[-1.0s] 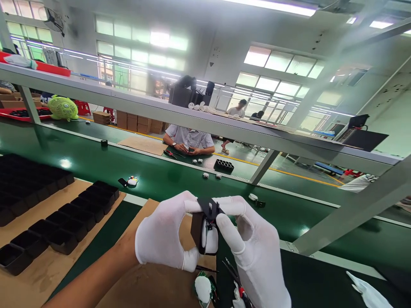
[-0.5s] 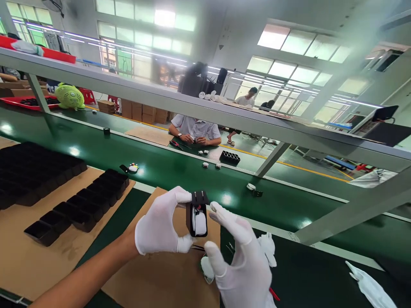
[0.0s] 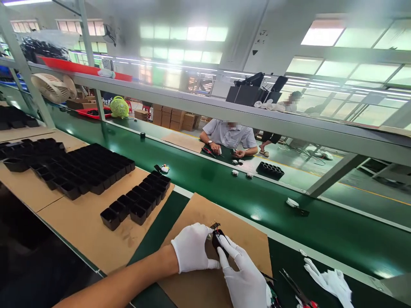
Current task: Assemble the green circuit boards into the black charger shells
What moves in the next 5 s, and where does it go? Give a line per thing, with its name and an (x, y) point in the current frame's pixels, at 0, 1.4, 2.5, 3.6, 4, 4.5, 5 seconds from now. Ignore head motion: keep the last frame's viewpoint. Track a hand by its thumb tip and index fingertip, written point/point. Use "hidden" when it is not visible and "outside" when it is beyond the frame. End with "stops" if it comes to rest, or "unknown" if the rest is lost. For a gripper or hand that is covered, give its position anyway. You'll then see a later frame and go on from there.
black charger shell: (218, 240) (227, 295) (222, 290) outside outside outside outside
green circuit board with white patch and plug cap: (218, 234) hidden (228, 294) outside outside outside outside
red and black needle-nose pliers: (301, 296) (301, 296) outside outside outside outside outside
left hand: (220, 264)/(214, 241) (190, 222)/(183, 235) outside/(232, 281) outside/(232, 297) outside/(233, 302) outside/(230, 305) outside/(233, 307)
right hand: (223, 249)/(221, 237) (243, 303)/(224, 278) outside outside outside outside outside

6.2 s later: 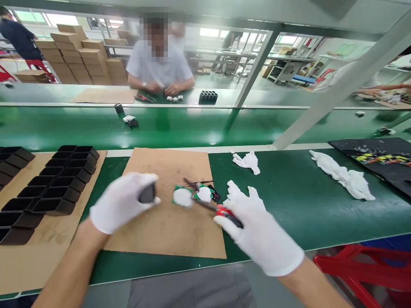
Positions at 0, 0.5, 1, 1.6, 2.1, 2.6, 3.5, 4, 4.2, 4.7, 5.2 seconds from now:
black charger shell: (148, 193) (147, 172) (148, 179) (156, 188) (155, 186) (156, 187) (158, 191) (159, 196) (163, 198) (164, 199) (161, 203)
green circuit board with white patch and plug cap: (182, 198) (167, 213) stops
green circuit board with white patch and plug cap: (204, 194) (204, 194) (204, 194) (204, 194) (212, 192) (212, 205) (215, 201) (209, 187) (208, 184) (184, 197) (167, 194)
red and black needle-nose pliers: (222, 211) (204, 215) (210, 222) (247, 183) stops
left hand: (152, 192)/(151, 180) (156, 179)/(151, 160) (157, 184)/(151, 168) (165, 195)/(160, 176) (164, 194)/(158, 176) (165, 196)/(159, 178) (169, 201)/(162, 178) (171, 210)/(166, 185) (176, 214)/(169, 186) (180, 211)/(169, 179) (179, 213)/(170, 182)
right hand: (219, 215)/(223, 214) (203, 213)/(222, 223) (209, 220)/(230, 233) (232, 197)/(236, 193) (214, 196)/(209, 190) (215, 193)/(211, 192) (218, 211)/(212, 191) (208, 196)/(210, 194) (210, 170)/(194, 172) (188, 179)/(178, 181) (167, 215)/(163, 183)

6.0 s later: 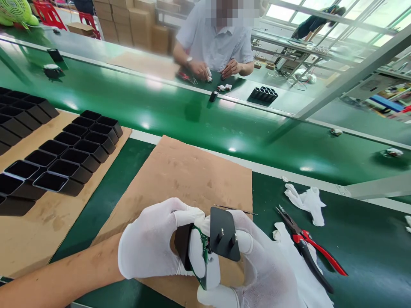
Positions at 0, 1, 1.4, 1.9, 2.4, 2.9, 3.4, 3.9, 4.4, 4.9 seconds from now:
black charger shell: (184, 246) (184, 246) (185, 238) (183, 212) (212, 194) (224, 183) (226, 185) (225, 183) stops
green circuit board with white patch and plug cap: (201, 255) (198, 252) (195, 244) (189, 212) (218, 185) (231, 181) stops
left hand: (204, 264)/(206, 221) (202, 259)/(208, 223) (203, 245)/(205, 224) (198, 219)/(192, 196) (196, 207)/(191, 174) (184, 191)/(182, 171) (182, 191)/(180, 174) (182, 193)/(181, 177) stops
right hand: (195, 283)/(202, 233) (189, 272)/(197, 238) (178, 260)/(190, 226) (184, 233)/(184, 208) (228, 196)/(221, 183) (232, 188)/(226, 185) (231, 189)/(233, 176) (232, 189)/(232, 179) (231, 189)/(233, 181) (229, 189)/(230, 181)

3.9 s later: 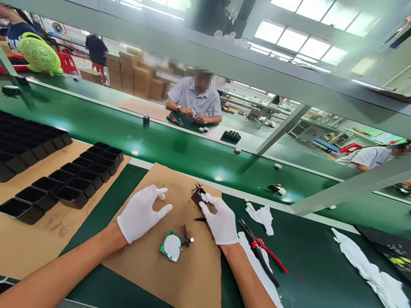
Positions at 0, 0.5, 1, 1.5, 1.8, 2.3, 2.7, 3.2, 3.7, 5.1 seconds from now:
black charger shell: (198, 198) (198, 197) (199, 197) (198, 197) (207, 206) (215, 207) (206, 204) (222, 194) (226, 205) hidden
green circuit board with white patch and plug cap: (203, 196) (203, 196) (203, 196) (202, 197) (210, 207) (217, 209) (216, 203) hidden hidden hidden
right hand: (203, 202)/(203, 195) (202, 202)/(204, 196) (201, 202)/(202, 197) (199, 201)/(198, 197) (204, 209)/(204, 198) (211, 212)/(214, 213) (212, 207)/(219, 209) (230, 198)/(221, 201) (228, 202)/(219, 206) (292, 251)/(294, 267)

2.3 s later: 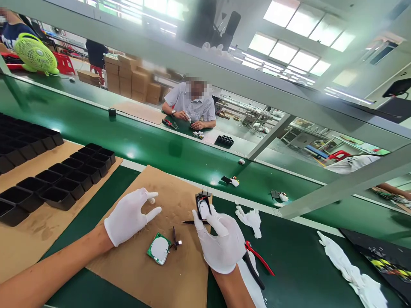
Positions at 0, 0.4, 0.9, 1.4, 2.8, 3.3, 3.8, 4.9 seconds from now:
black charger shell: (203, 208) (195, 205) (211, 196) (214, 206) hidden hidden (157, 235) (156, 220)
green circuit board with white patch and plug cap: (204, 209) (203, 203) hidden hidden hidden hidden (154, 239) (164, 219)
red and black needle-nose pliers: (249, 249) (249, 249) (249, 249) (249, 249) (249, 249) (223, 263) (192, 278) (185, 245)
right hand: (199, 212)/(202, 214) (200, 207)/(208, 210) (218, 199)/(210, 202) (215, 203)/(208, 207) (277, 251)/(278, 267) unknown

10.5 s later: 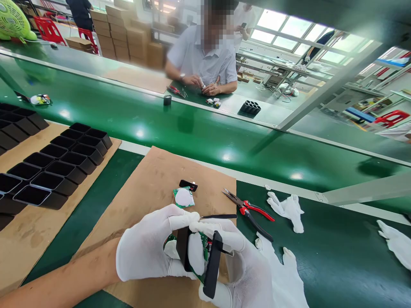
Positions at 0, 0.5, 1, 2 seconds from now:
black charger shell: (183, 248) (183, 245) (191, 239) (193, 224)
green circuit board with white patch and plug cap: (198, 254) (193, 249) (191, 245) (199, 239)
left hand: (195, 274)/(200, 222) (191, 255)/(198, 224) (199, 261)/(198, 226) (188, 235)/(193, 209)
right hand: (188, 285)/(202, 230) (185, 269)/(198, 229) (196, 261)/(198, 211) (201, 232)/(193, 220)

